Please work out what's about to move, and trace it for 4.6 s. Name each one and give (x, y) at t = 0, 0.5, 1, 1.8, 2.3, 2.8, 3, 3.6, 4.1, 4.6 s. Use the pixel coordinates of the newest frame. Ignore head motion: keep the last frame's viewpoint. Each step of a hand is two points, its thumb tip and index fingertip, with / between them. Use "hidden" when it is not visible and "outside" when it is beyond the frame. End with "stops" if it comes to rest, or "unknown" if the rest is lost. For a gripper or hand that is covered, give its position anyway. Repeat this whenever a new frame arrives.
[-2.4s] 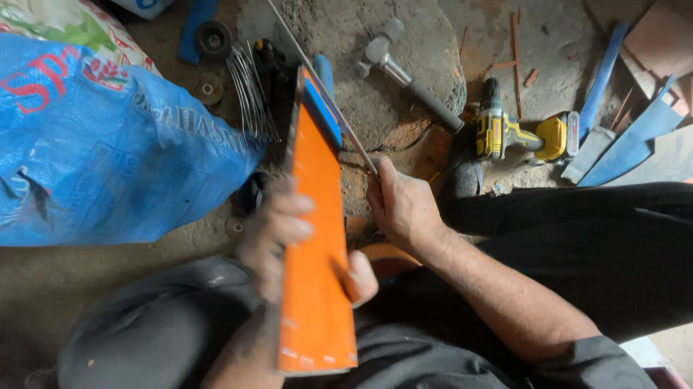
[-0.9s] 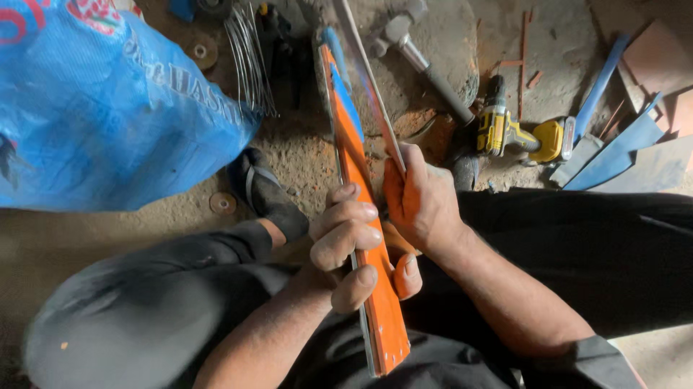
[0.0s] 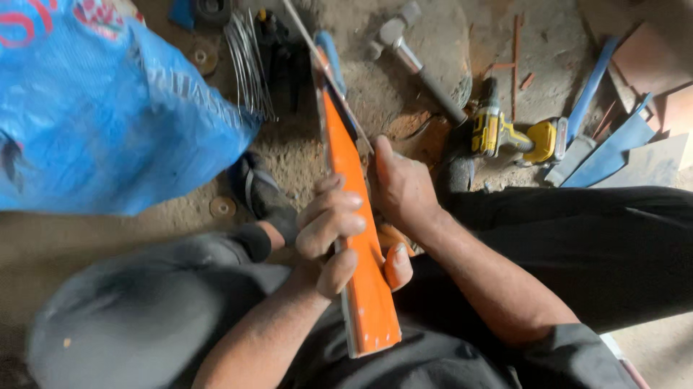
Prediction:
orange sheath with blue band: (352, 205) (355, 189) (141, 209) (124, 213) (130, 202) (138, 208) (142, 196) (122, 102) (75, 75) (126, 137)
large knife with wooden handle: (346, 108) (364, 97) (348, 123) (355, 131) (363, 128) (335, 122) (367, 120) (407, 90) (385, 76) (356, 62)
knife with blue handle: (329, 56) (337, 38) (331, 108) (311, 113) (314, 108) (309, 116) (320, 110) (354, 105) (368, 227) (352, 285)
left hand: (396, 243)/(361, 257) (388, 243)/(356, 252) (234, 181)/(125, 112) (200, 167)/(116, 91) (199, 172)/(127, 89) (201, 169)/(142, 82) (200, 164)/(148, 76) (268, 96)/(223, 34) (118, 105)/(182, 38) (110, 140)/(184, 90)
right hand: (368, 168)/(376, 158) (378, 160)/(385, 153) (376, 172)/(384, 167) (377, 179)/(388, 177) (379, 173)/(385, 168) (369, 167)/(381, 168) (381, 163)/(386, 162) (410, 132)/(411, 140) (393, 129)/(411, 113) (367, 113)/(386, 78)

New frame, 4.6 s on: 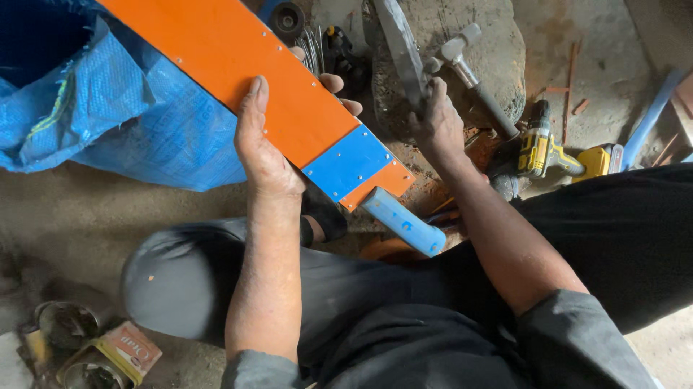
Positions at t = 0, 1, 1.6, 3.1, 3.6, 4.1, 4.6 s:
orange sheath with blue band: (260, 81) (382, 146) (439, 150) (424, 107) (437, 105) (445, 108) (459, 106)
large knife with wooden handle: (409, 70) (442, 134) (444, 152) (418, 139) (417, 146) (421, 147) (416, 130)
knife with blue handle: (398, 218) (362, 275) (358, 218) (376, 162) (392, 163) (395, 164) (406, 162)
left hand: (253, 80)/(299, 55) (333, 111)/(369, 112) (360, 270)/(321, 167) (393, 211)/(368, 149) (419, 208)/(386, 148) (421, 206)/(386, 145) (428, 209)/(390, 142)
right hand: (415, 115)/(434, 84) (402, 175)/(406, 151) (426, 157)/(419, 153) (442, 213)/(448, 205) (449, 209)/(456, 195) (454, 204)/(462, 193) (449, 200)/(455, 186)

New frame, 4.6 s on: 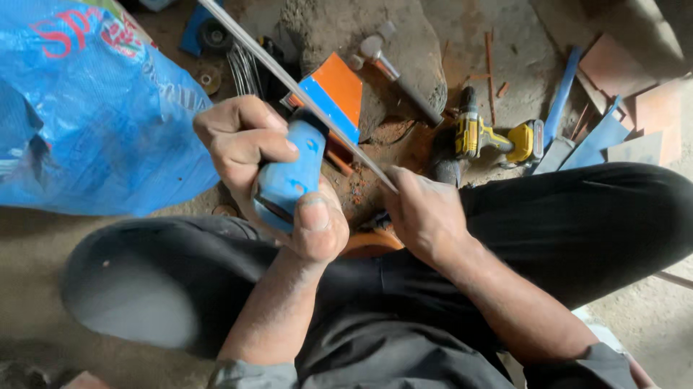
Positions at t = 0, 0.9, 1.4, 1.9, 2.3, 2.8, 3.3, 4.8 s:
orange sheath with blue band: (331, 103) (334, 106) (322, 120) (326, 114) (346, 105) (345, 98) (343, 108) (265, 123)
large knife with wooden handle: (341, 135) (333, 134) (333, 139) (361, 115) (334, 118) (357, 101) (321, 130) (408, 50)
knife with blue handle: (295, 168) (285, 174) (280, 184) (278, 176) (293, 170) (291, 163) (287, 179) (85, 224)
left hand: (312, 210)/(284, 150) (303, 214)/(276, 162) (296, 210)/(272, 162) (291, 210)/(266, 160) (306, 216)/(279, 164) (307, 218)/(276, 166) (303, 220)/(273, 170) (123, 213)/(124, 133)
right hand: (388, 197)/(389, 182) (383, 193)/(382, 176) (386, 190)/(383, 173) (392, 178)/(395, 163) (375, 181)/(383, 172) (382, 175)/(391, 166) (387, 182)/(389, 168) (420, 84)/(431, 73)

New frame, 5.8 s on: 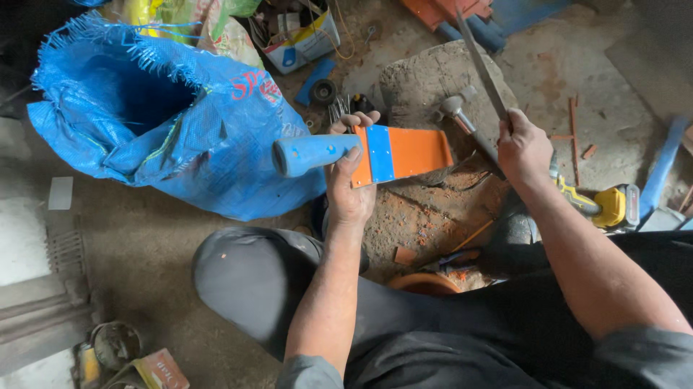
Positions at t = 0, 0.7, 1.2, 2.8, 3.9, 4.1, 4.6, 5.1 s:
orange sheath with blue band: (398, 153) (354, 168) (405, 154) hidden (328, 84) (335, 102) (368, 138) (391, 176)
large knife with wooden handle: (494, 95) (446, 119) (435, 111) (435, 111) (435, 111) (435, 111) (435, 111) (438, 125)
knife with blue handle: (319, 151) (212, 188) (376, 261) (368, 168) (419, 193) (429, 206) (433, 210) (433, 210)
left hand: (355, 152)/(355, 118) (243, 191)/(271, 144) (408, 252)/(387, 188) unknown
right hand: (503, 121)/(501, 113) (454, 131)/(460, 113) (441, 127)/(419, 128) (392, 181)/(396, 157) (478, 256)/(479, 238) (466, 251)/(473, 233) (465, 223)/(467, 222) (456, 168)/(473, 141)

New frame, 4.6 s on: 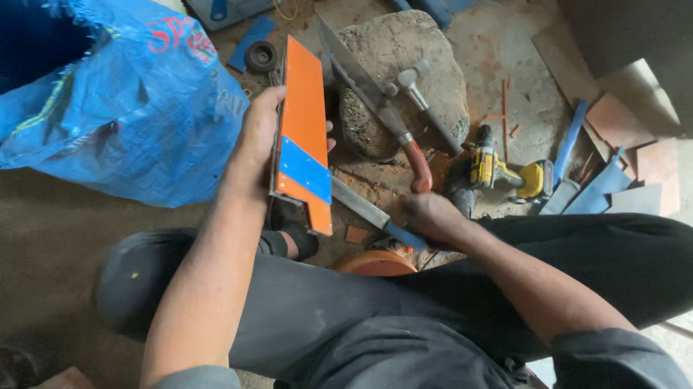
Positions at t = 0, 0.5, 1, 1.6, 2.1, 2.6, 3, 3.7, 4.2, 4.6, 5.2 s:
orange sheath with blue band: (303, 135) (332, 178) (325, 158) (331, 131) (371, 138) (401, 130) (404, 132) (409, 131) (404, 129) (403, 131) (409, 133)
large knife with wooden handle: (379, 105) (377, 118) (424, 85) (390, 138) (414, 171) (484, 150) (594, 154) (495, 161) (524, 163) (606, 149) (495, 154)
left hand: (286, 86)/(315, 100) (331, 133)/(353, 134) (307, 115)/(329, 115) (263, 105)/(301, 94) (329, 124)/(345, 104) (400, 170)/(369, 97) (404, 168)/(376, 99) (407, 172)/(376, 100) (402, 167)/(369, 100) (400, 170)/(373, 105) (406, 168)/(375, 104)
right hand: (405, 215)/(408, 213) (394, 159)/(409, 131) (414, 145)/(433, 125) (389, 221)/(374, 215) (401, 237)/(399, 217) (428, 225)/(431, 198) (452, 231)/(460, 215) (433, 226)/(438, 212) (444, 232)/(448, 213) (463, 234)/(467, 221) (438, 234)/(438, 216)

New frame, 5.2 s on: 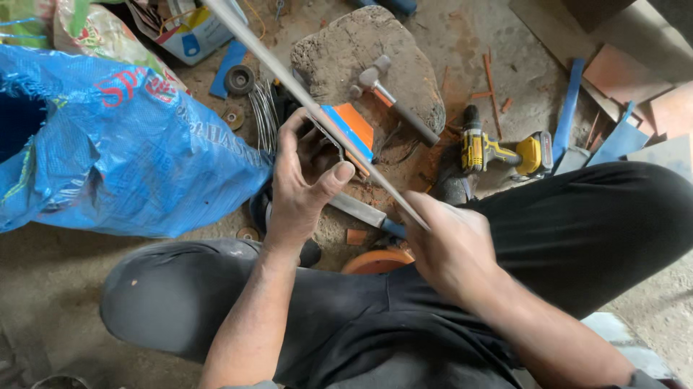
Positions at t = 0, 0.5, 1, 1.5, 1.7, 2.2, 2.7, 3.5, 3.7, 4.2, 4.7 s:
orange sheath with blue band: (349, 132) (349, 135) (348, 129) (348, 129) (348, 138) (358, 126) (323, 106) (297, 121) (289, 120) (277, 121) (275, 146)
large knife with wooden handle: (357, 157) (348, 163) (355, 155) (360, 168) (350, 164) (390, 150) (431, 49) (419, 67) (414, 64) (398, 49) (398, 49)
left hand: (345, 170)/(316, 108) (350, 173)/(317, 110) (345, 172)/(317, 108) (343, 171)/(312, 111) (353, 173)/(317, 114) (347, 169)/(326, 112) (240, 144)/(272, 97) (283, 119)/(269, 105) (275, 119)/(263, 104) (267, 125)/(252, 112) (226, 127)/(242, 83)
right hand: (407, 227)/(403, 209) (397, 220)/(395, 200) (402, 215)/(398, 200) (410, 229)/(411, 213) (401, 223)/(400, 206) (424, 221)/(420, 207) (427, 74)/(437, 76) (426, 100)/(440, 79) (424, 85)/(443, 64) (340, 138)/(338, 127) (318, 217)/(303, 164)

